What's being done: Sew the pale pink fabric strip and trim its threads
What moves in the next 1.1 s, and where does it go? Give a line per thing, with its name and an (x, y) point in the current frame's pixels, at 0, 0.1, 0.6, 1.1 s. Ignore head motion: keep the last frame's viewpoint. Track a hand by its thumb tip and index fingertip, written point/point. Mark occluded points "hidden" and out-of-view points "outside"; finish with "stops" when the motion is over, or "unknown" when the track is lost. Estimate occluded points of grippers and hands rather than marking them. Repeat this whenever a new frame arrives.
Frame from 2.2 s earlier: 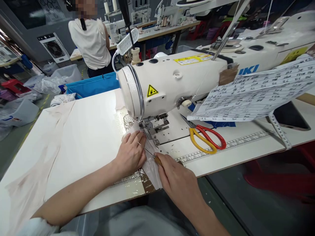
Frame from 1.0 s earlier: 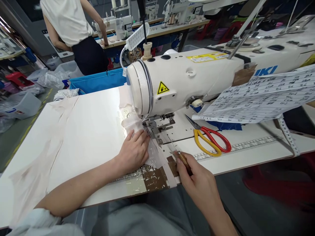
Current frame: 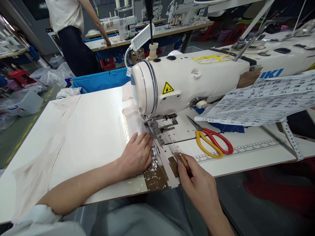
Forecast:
pale pink fabric strip: (135, 125) (135, 124) (134, 120) (132, 114)
wooden-handled awl: (182, 158) (182, 158) (179, 157) (154, 146)
left hand: (153, 152)/(153, 138) (153, 152)/(153, 138) (151, 147)/(151, 134) (147, 142)/(149, 134)
right hand: (181, 162)/(175, 156) (180, 162)/(175, 156) (176, 160)/(177, 148) (153, 153)/(148, 147)

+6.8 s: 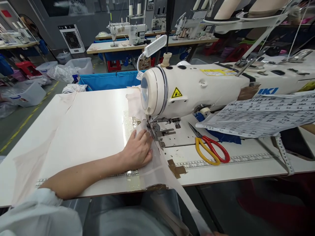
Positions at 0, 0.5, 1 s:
pale pink fabric strip: (165, 172) (169, 173) (172, 178)

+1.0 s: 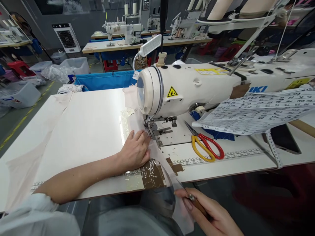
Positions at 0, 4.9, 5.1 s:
pale pink fabric strip: (170, 176) (143, 149) (148, 146)
wooden-handled awl: hidden (156, 163) (166, 162)
left hand: (150, 149)/(151, 138) (143, 133)/(147, 134) (144, 133)/(148, 133)

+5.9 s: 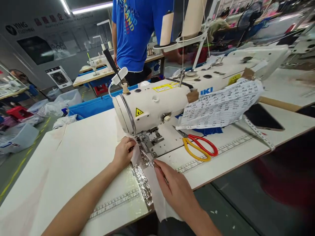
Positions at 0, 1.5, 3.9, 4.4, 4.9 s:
pale pink fabric strip: (154, 184) (150, 180) (165, 196) (158, 191) (154, 187)
wooden-handled awl: (156, 165) (149, 158) (182, 199) (168, 177) (162, 174)
left hand: (137, 145)/(137, 148) (137, 144)/(137, 147) (137, 156)/(142, 149) (136, 152)/(142, 150) (136, 152)/(142, 150)
right hand: (158, 168)/(151, 161) (153, 160)/(148, 154) (175, 202)/(169, 192) (168, 183)/(161, 175) (162, 176)/(155, 171)

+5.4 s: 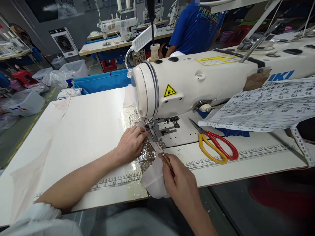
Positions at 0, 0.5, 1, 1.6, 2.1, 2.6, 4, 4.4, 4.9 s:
pale pink fabric strip: (156, 174) (154, 169) (149, 164) (152, 163) (146, 155) stops
wooden-handled awl: (165, 159) (164, 156) (166, 162) (175, 164) (158, 147) (157, 146) (157, 146) (156, 144) (156, 142)
left hand: (142, 138)/(149, 135) (144, 141)/(147, 135) (147, 141)/(146, 135) (143, 131)/(145, 133) (144, 130)/(145, 132) stops
right hand: (167, 162)/(159, 157) (165, 159)/(158, 154) (158, 163)/(153, 155) (173, 168)/(166, 168) (162, 150)/(157, 142) stops

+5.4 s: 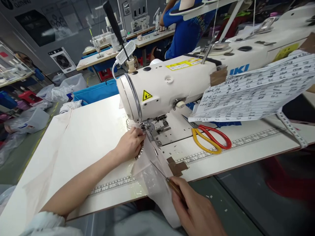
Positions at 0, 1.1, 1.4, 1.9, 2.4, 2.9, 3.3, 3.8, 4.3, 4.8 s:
pale pink fabric strip: (154, 174) (154, 170) (158, 175) (155, 175) (155, 171) (155, 168) (156, 168) (151, 160) (146, 157) (148, 156)
wooden-handled awl: (171, 184) (176, 196) (194, 196) (185, 199) (182, 195) (176, 181) (169, 172) (161, 162) (159, 165) (163, 168)
left hand: (140, 140)/(146, 138) (146, 149)/(149, 138) (146, 149)/(150, 139) (145, 148)/(150, 139) (146, 148)/(148, 138) (148, 151)/(149, 139) (148, 153)/(149, 139) (145, 148)/(146, 136) (137, 141)/(142, 133) (143, 147)/(145, 137)
right hand: (178, 188)/(169, 181) (177, 197)/(174, 194) (184, 198)/(185, 203) (177, 195)/(177, 198) (183, 196)/(177, 186) (179, 183)/(172, 173) (174, 173)/(166, 169) (166, 164)/(161, 161) (164, 168)/(157, 163) (164, 167)/(164, 169)

